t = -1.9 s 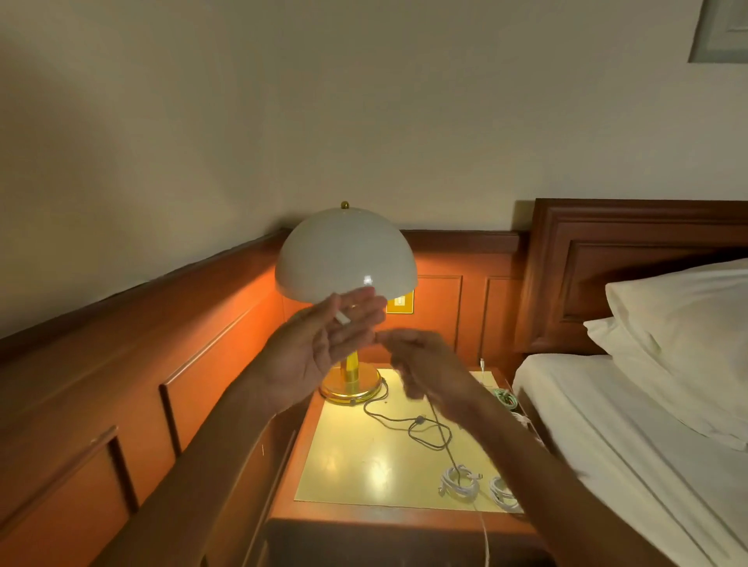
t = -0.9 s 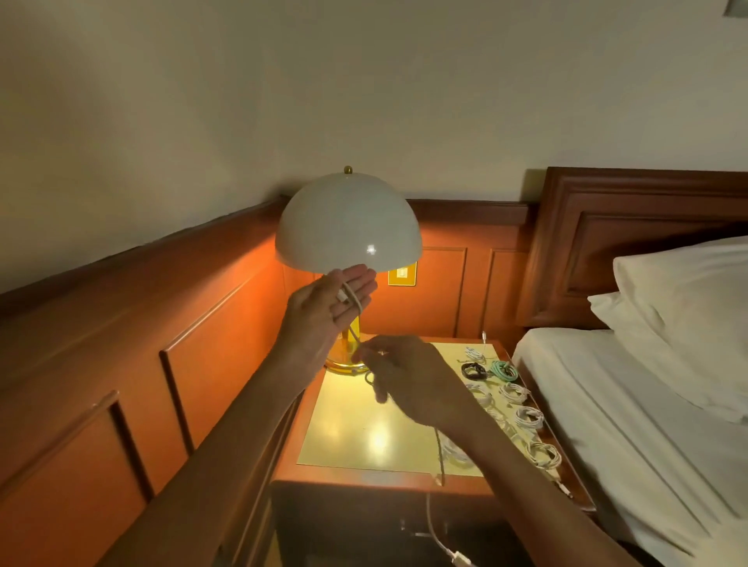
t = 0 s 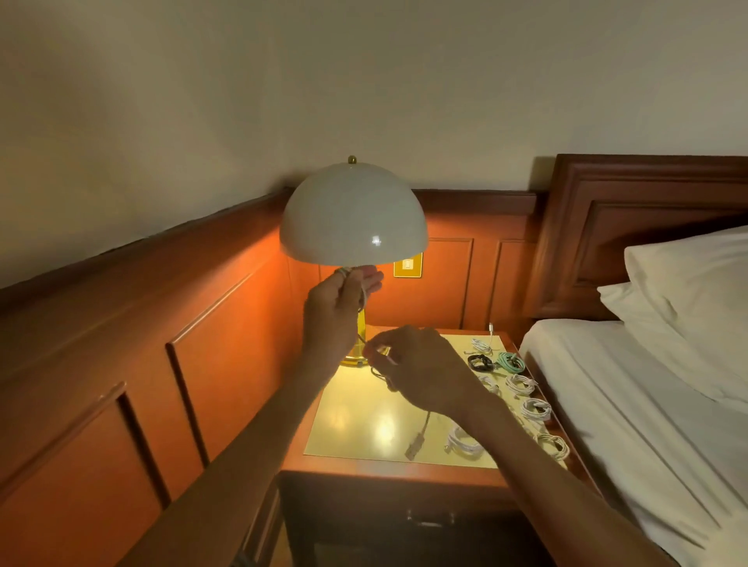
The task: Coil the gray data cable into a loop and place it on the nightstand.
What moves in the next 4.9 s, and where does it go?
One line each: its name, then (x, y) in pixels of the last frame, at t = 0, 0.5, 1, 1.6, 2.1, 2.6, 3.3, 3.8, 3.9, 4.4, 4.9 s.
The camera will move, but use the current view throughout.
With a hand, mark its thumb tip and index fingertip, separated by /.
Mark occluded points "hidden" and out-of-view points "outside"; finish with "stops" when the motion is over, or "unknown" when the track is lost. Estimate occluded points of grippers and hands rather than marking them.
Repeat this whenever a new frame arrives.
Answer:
gray data cable: (360, 316) (367, 314) (385, 340) (379, 315) (393, 355) (387, 360) (417, 345) (436, 372) (439, 357) (419, 338) (406, 357)
left hand: (354, 275)/(375, 277) (363, 281)/(365, 287) (379, 330)/(380, 354) (372, 282)/(387, 278) (419, 330)/(416, 357) (409, 333)/(410, 358) (410, 314)/(408, 322) (443, 336)/(446, 365) (441, 320)/(460, 340) (414, 300)/(408, 336) (407, 326)/(405, 323)
right hand: (366, 346)/(360, 349) (380, 302)/(367, 296) (394, 330)/(392, 326) (384, 343)/(372, 352) (417, 331)/(415, 322) (416, 337)/(404, 346) (434, 322)/(429, 328) (457, 329)/(449, 325) (452, 323)/(448, 315) (427, 325)/(413, 330) (415, 341)/(403, 350)

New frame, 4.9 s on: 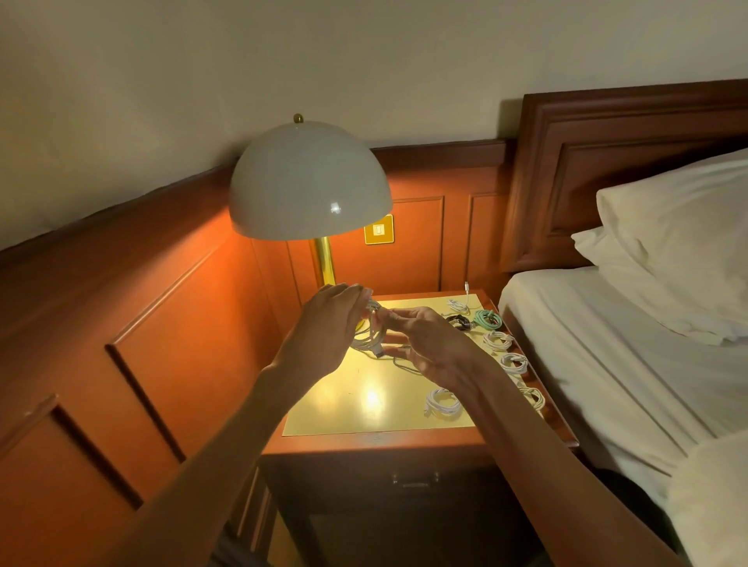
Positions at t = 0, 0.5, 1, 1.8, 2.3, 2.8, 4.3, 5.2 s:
gray data cable: (368, 331) (371, 334) (364, 340) (366, 338) (363, 346) (362, 347) (369, 323) (370, 335)
left hand: (365, 298)/(366, 295) (370, 303)/(371, 308) (367, 306)/(373, 328) (359, 329)/(362, 313) (365, 317)/(366, 319) (361, 308)/(362, 323) (358, 288)/(366, 311) (383, 298)/(378, 325)
right hand: (377, 313)/(365, 324) (368, 319)/(368, 322) (362, 329)/(365, 303) (367, 334)/(365, 326) (361, 343)/(368, 326) (360, 345)/(387, 329) (389, 323)/(376, 315) (386, 348)/(387, 345)

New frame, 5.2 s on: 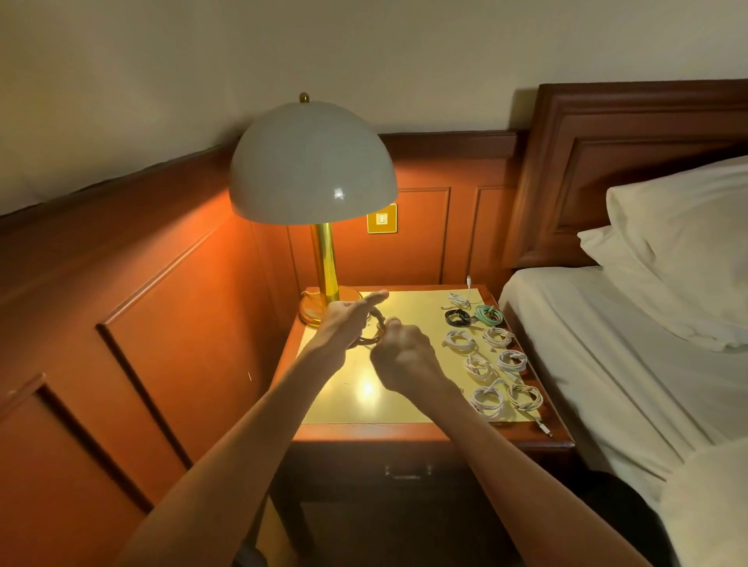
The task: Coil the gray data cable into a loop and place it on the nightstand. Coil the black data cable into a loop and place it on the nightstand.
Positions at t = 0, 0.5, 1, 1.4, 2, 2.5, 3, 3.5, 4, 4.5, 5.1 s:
gray data cable: (370, 326) (376, 329) (378, 332) (405, 352) (447, 340) (420, 359) (420, 365) stops
black data cable: (389, 356) (389, 356) (389, 356) (389, 356) (412, 323) (382, 277) (382, 236) (447, 258) hidden hidden (287, 360)
left hand: (385, 289)/(379, 317) (389, 321)/(386, 320) (390, 315)/(385, 327) (416, 317)/(414, 352) (405, 362)/(410, 356) (355, 291)/(355, 288) (351, 202)/(357, 199) (323, 218)/(333, 244) (372, 268)/(392, 288) (371, 275)/(412, 284) (354, 260)/(360, 242)
right hand: (386, 340)/(386, 337) (390, 320)/(379, 351) (391, 330)/(384, 357) (416, 354)/(421, 366) (459, 342)/(456, 342) (441, 351)/(437, 349) (386, 225)/(380, 215) (389, 187)/(394, 180) (412, 210)/(402, 251) (407, 229)/(391, 261) (366, 336)/(361, 348)

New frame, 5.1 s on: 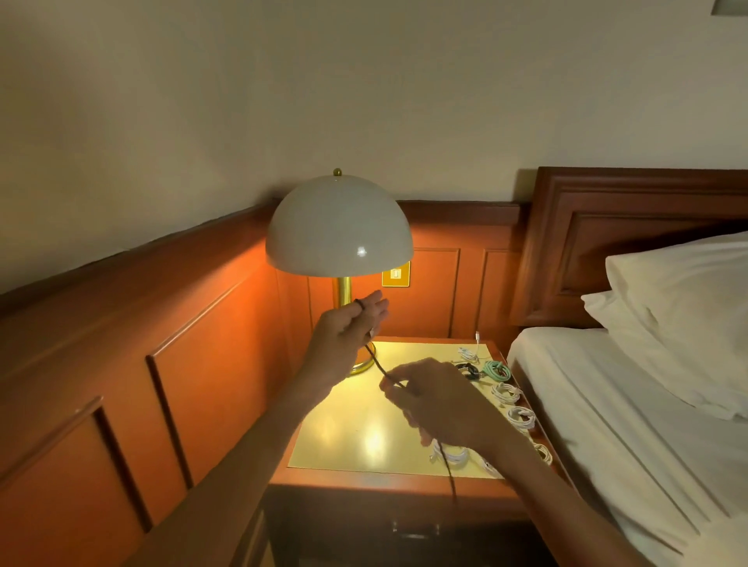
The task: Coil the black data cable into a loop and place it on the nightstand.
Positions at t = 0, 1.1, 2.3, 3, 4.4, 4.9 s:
black data cable: (380, 366) (395, 351) (393, 362) (379, 378) (407, 385) (407, 364)
left hand: (378, 311)/(383, 296) (385, 347)/(391, 375) (409, 343)/(406, 379) (393, 372)/(397, 391) (413, 372)/(409, 381) (406, 341)/(403, 360)
right hand: (387, 379)/(381, 390) (393, 348)/(397, 351) (404, 355)/(415, 356) (400, 360)/(384, 361) (429, 360)/(417, 356) (414, 335)/(415, 339)

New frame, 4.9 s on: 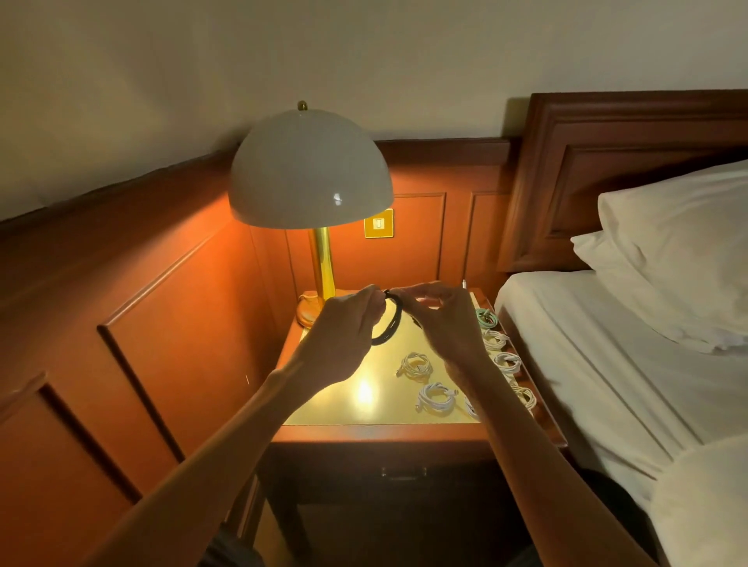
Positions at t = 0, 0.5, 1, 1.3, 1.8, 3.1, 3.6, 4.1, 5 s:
black data cable: (385, 318) (381, 321) (377, 328) (377, 332) (372, 328) (374, 312) (374, 310) (369, 328) (376, 322)
left hand: (382, 294)/(380, 314) (378, 309)/(379, 305) (378, 319)/(376, 317) (376, 322)/(375, 324) (361, 307)/(373, 325) (368, 294)/(366, 298) (365, 296)/(367, 291) (364, 303)/(364, 328) (382, 293)/(380, 314)
right hand: (391, 287)/(391, 291) (387, 322)/(383, 308) (382, 324)/(379, 310) (380, 328)/(381, 315) (385, 318)/(380, 305) (390, 315)/(377, 306) (368, 311)/(374, 307) (372, 333)/(369, 317) (384, 332)/(385, 337)

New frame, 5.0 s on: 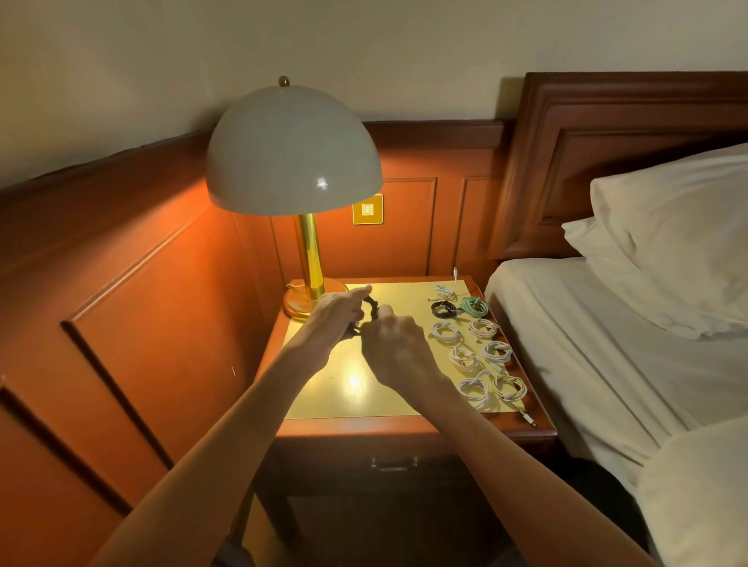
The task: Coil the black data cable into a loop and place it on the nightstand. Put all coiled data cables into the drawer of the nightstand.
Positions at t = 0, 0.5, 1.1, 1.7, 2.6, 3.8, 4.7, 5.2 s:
black data cable: (363, 316) (357, 323) (365, 316) (334, 295) (398, 313) (395, 333) stops
wooden nightstand drawer: (394, 459) (394, 459) (394, 459) (394, 459) (394, 459) (390, 467) (395, 518) outside
left hand: (370, 284)/(368, 306) (370, 306)/(364, 318) (376, 300)/(370, 311) (349, 269)/(338, 288) (387, 297)/(394, 317) (334, 409)/(325, 391) (337, 475)/(317, 506) (326, 554)/outside
right hand: (373, 324)/(374, 329) (370, 325)/(353, 347) (378, 315)/(361, 318) (394, 318)/(384, 331) (414, 315)/(411, 322) (398, 497)/(404, 487) (425, 488)/(460, 510) outside/(463, 565)

